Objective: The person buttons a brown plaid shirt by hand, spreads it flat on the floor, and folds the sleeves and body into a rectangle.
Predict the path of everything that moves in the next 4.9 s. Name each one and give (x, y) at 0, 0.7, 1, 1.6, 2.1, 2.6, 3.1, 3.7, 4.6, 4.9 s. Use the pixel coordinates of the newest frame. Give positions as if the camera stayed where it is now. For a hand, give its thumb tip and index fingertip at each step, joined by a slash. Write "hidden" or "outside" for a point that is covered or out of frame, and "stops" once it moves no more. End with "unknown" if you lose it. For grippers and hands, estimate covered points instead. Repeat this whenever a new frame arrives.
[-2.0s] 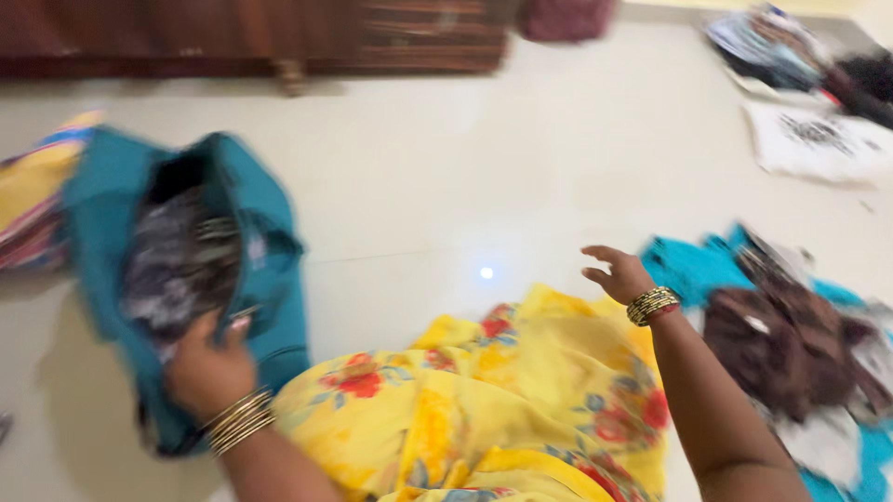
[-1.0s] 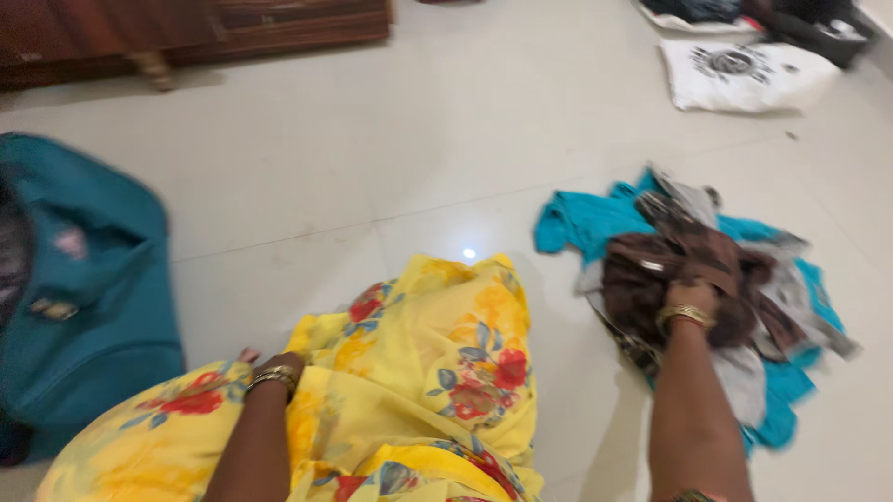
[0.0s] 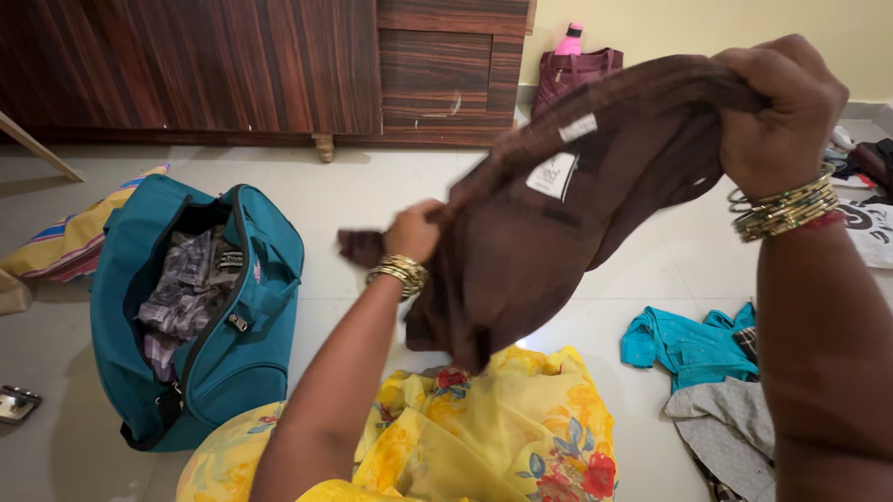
brown plaid shirt: (537, 223) (485, 169) (451, 267) (438, 266) (438, 266) (438, 266) (438, 266) (437, 254) (437, 268) (433, 273)
left hand: (441, 214)/(444, 206) (353, 48)/(370, 61) (434, 216)/(423, 196) (402, 402)/(398, 401) (453, 370)/(450, 369) (468, 332)/(465, 331) (441, 333)/(436, 333) (462, 316)/(458, 314) (429, 301)/(417, 295) (426, 298)/(416, 291)
right hand: (739, 95)/(730, 80) (636, 61)/(630, 57) (518, 172)/(525, 155) (532, 269)/(538, 264) (534, 276)/(538, 271) (527, 278)/(530, 274) (501, 313)/(505, 307) (487, 373)/(476, 355) (494, 310)/(510, 298) (504, 302)/(507, 299)

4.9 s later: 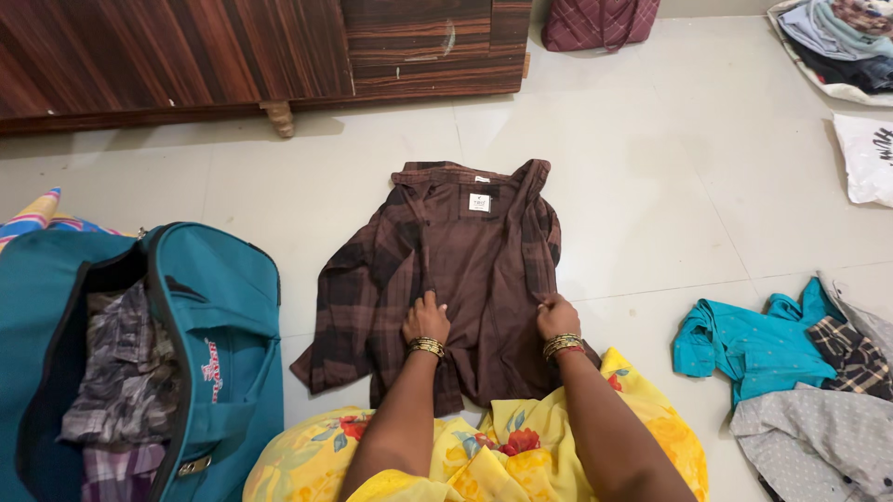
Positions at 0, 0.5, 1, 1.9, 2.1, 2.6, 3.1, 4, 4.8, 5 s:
brown plaid shirt: (453, 283) (449, 286) (453, 286) (456, 295) (451, 299) (455, 298) (451, 306) (452, 307) (449, 333) (444, 330)
left hand: (444, 307)/(431, 299) (437, 301)/(429, 301) (437, 294)/(425, 293) (452, 358)/(436, 358) (455, 348)/(441, 341) (454, 339)/(439, 328) (456, 314)/(456, 303) (461, 306)/(456, 303) (482, 333)/(483, 327) (482, 327)/(482, 326)
right hand: (542, 304)/(544, 298) (538, 295)/(548, 294) (537, 304)/(543, 301) (501, 375)/(495, 359) (489, 365)/(489, 349) (497, 368)/(504, 357) (492, 366)/(489, 345) (477, 313)/(489, 309) (511, 329)/(507, 331) (499, 326)/(496, 326)

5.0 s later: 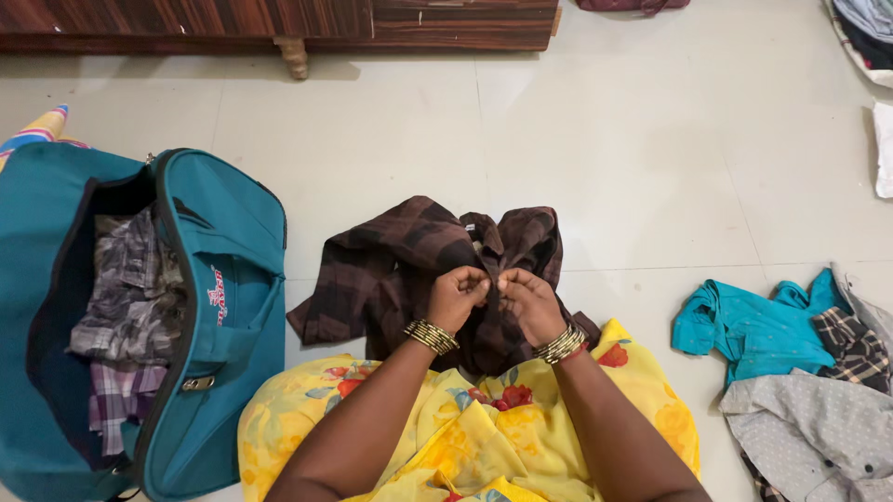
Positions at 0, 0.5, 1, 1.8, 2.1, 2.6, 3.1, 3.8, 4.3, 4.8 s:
left hand: (488, 282)/(487, 282) (485, 275)/(485, 278) (489, 278)/(486, 282) (492, 284)/(493, 275) (488, 285)/(492, 274) (487, 284)/(487, 276) (485, 286)/(486, 279) (481, 276)/(470, 261) (490, 278)/(480, 274) (508, 301)/(503, 299)
right hand: (505, 281)/(502, 281) (503, 281)/(495, 278) (500, 289)/(498, 279) (513, 274)/(520, 276) (501, 283)/(504, 278) (502, 287)/(501, 283) (494, 290)/(495, 287) (494, 288)/(493, 284) (509, 272)/(516, 259) (520, 263)/(523, 252)

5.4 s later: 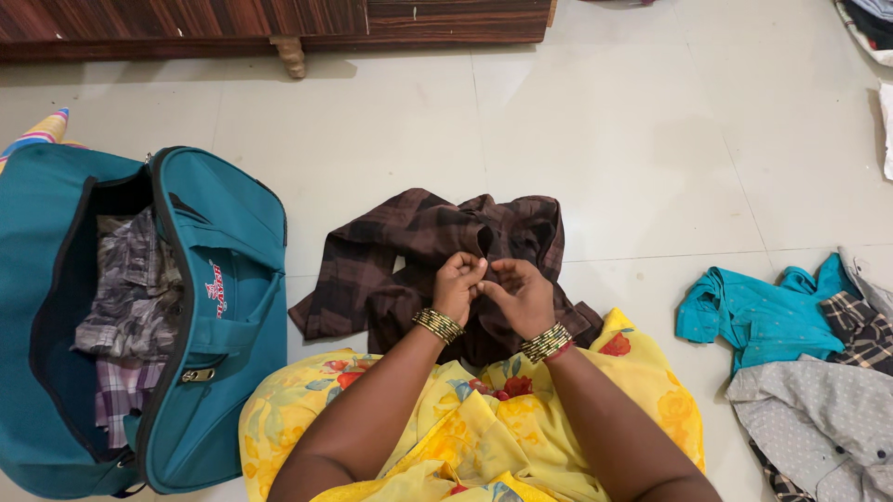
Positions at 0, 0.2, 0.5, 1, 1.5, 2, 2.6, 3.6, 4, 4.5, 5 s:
left hand: (483, 262)/(476, 266) (484, 262)/(482, 266) (487, 264)/(483, 268) (490, 270)/(491, 270) (491, 270)/(492, 274) (493, 269)/(489, 275) (484, 266)/(489, 272) (517, 294)/(503, 281) (494, 272)/(492, 273) (490, 272)/(479, 257) (493, 275)/(490, 266)
right hand: (486, 284)/(497, 268) (492, 280)/(496, 271) (516, 265)/(515, 261) (504, 275)/(505, 268) (510, 273)/(505, 267) (511, 270)/(509, 264) (492, 277)/(495, 271) (527, 258)/(537, 238) (514, 268)/(524, 245) (510, 273)/(525, 247) (511, 269)/(539, 242)

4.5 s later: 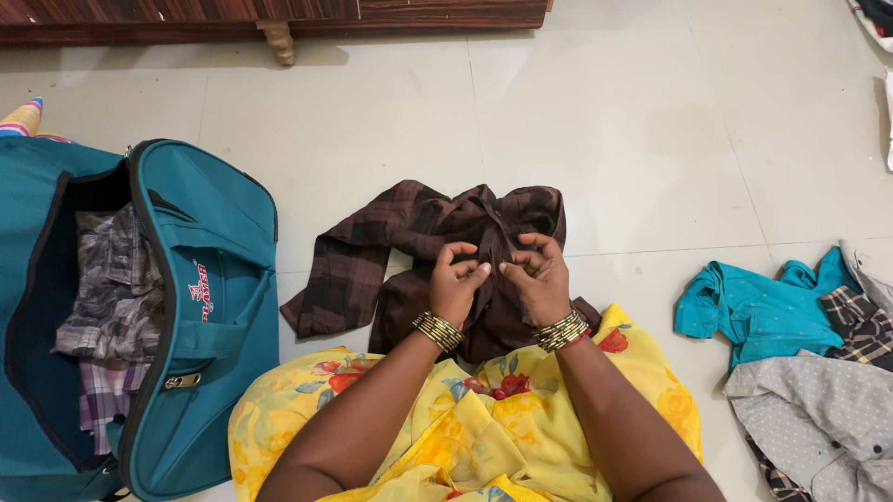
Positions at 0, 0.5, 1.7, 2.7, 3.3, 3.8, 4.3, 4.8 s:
left hand: (486, 266)/(474, 251) (488, 269)/(485, 260) (488, 272)/(490, 262) (483, 267)/(477, 266) (507, 293)/(494, 289) (484, 271)/(484, 278) (503, 283)/(499, 280) (485, 263)/(490, 264)
right hand: (506, 268)/(521, 240) (507, 264)/(536, 236) (510, 268)/(519, 245) (501, 269)/(519, 253) (515, 258)/(531, 233) (490, 288)/(508, 251) (505, 260)/(518, 239) (500, 271)/(521, 241)

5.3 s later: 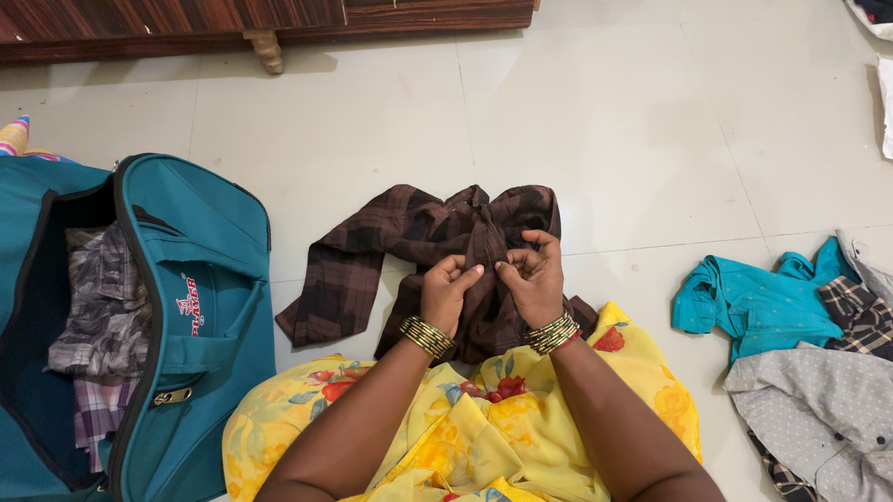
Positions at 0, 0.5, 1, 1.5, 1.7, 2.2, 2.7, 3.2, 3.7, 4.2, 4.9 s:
left hand: (481, 268)/(480, 266) (486, 270)/(486, 260) (485, 272)/(485, 261) (483, 269)/(483, 261) (482, 268)/(484, 261) (481, 268)/(454, 245) (476, 265)/(456, 241) (484, 267)/(470, 254) (461, 252)/(463, 260) (481, 278)/(475, 259) (475, 270)/(467, 244)
right hand: (501, 266)/(524, 235) (499, 269)/(523, 245) (498, 270)/(520, 244) (509, 261)/(521, 237) (496, 270)/(517, 239) (481, 280)/(502, 254) (487, 279)/(512, 250) (500, 261)/(525, 229) (478, 287)/(508, 248) (503, 263)/(514, 241) (497, 274)/(520, 238)

